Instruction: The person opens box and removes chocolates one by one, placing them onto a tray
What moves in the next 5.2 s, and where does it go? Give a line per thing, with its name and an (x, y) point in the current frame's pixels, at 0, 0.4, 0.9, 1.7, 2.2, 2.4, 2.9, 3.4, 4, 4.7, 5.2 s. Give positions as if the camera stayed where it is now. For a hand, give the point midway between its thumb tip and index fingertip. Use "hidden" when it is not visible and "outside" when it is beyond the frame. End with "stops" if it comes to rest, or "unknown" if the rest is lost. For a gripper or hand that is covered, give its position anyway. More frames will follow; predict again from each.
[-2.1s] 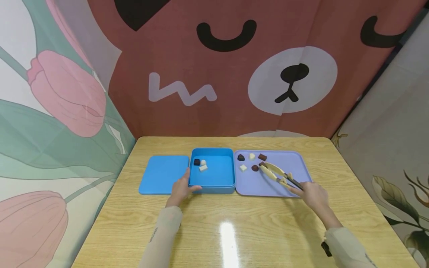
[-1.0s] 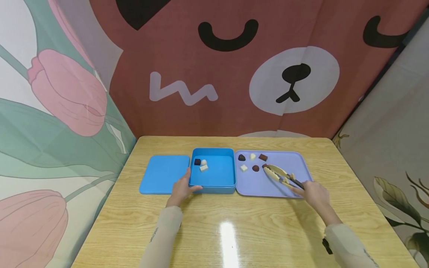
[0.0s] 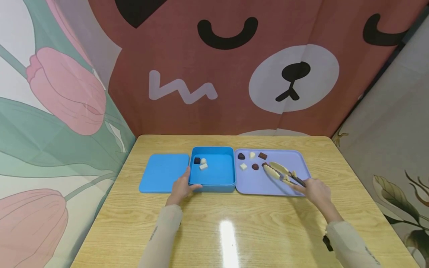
yellow-tipped tongs: (286, 176) (282, 172) (274, 170) (261, 171) (254, 171) (252, 171) (247, 171) (239, 171) (231, 173) (224, 172) (222, 173)
right hand: (302, 191) (298, 187) (289, 185) (274, 185) (267, 184) (264, 184) (257, 179) (249, 179) (240, 182) (233, 178) (232, 184)

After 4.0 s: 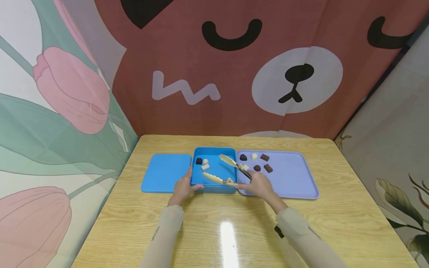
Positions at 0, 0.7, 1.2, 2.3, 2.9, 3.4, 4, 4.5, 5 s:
yellow-tipped tongs: (233, 173) (226, 172) (225, 174) (224, 174) (226, 172) (233, 172) (239, 174) (248, 176) (257, 178)
white rectangular chocolate: (205, 167) (205, 167) (205, 167) (206, 167) (207, 164) (212, 162) (216, 162) (226, 162) (233, 164)
right hand: (242, 183) (235, 179) (234, 185) (236, 186) (239, 185) (245, 185) (251, 187) (259, 187) (268, 188)

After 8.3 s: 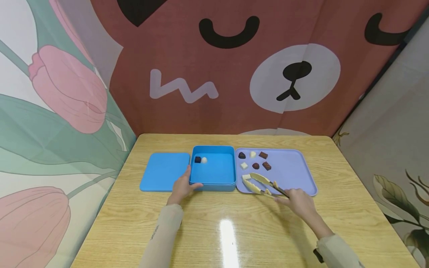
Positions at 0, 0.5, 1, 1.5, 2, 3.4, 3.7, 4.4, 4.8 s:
yellow-tipped tongs: (269, 187) (269, 186) (269, 181) (267, 178) (260, 175) (244, 170) (243, 170) (238, 170) (237, 170)
right hand: (283, 202) (283, 201) (282, 196) (278, 192) (270, 187) (254, 183) (253, 183) (249, 183) (247, 183)

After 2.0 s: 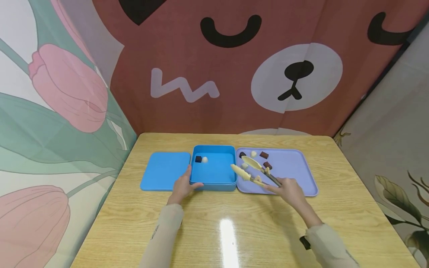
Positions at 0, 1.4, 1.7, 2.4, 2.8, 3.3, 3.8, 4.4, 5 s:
yellow-tipped tongs: (261, 175) (245, 170) (243, 170) (239, 170) (237, 170) (233, 169) (230, 168) (228, 168) (225, 167)
right hand: (271, 188) (255, 183) (254, 183) (249, 183) (248, 183) (244, 180) (239, 178) (238, 178) (235, 177)

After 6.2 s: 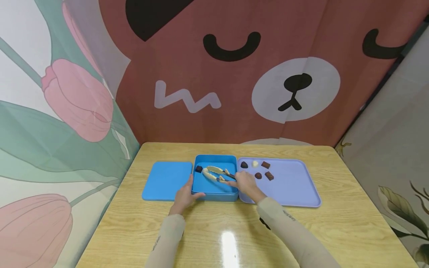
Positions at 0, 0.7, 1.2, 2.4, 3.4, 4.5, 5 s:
yellow-tipped tongs: (223, 176) (224, 177) (224, 179) (229, 180) (240, 182) (253, 186) (261, 188)
round white chocolate: (205, 170) (206, 171) (207, 172) (210, 172) (219, 172) (232, 173) (239, 173)
right hand: (234, 186) (235, 188) (235, 190) (241, 192) (253, 196) (267, 201) (274, 204)

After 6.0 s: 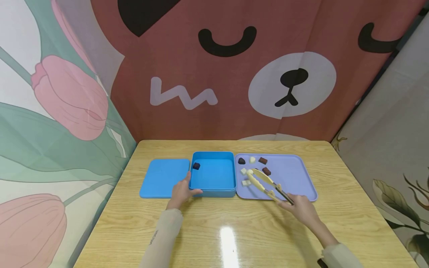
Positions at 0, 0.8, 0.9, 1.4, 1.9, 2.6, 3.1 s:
yellow-tipped tongs: (271, 189) (277, 192) stops
round white chocolate: (250, 173) (256, 176) (257, 177) (258, 178) stops

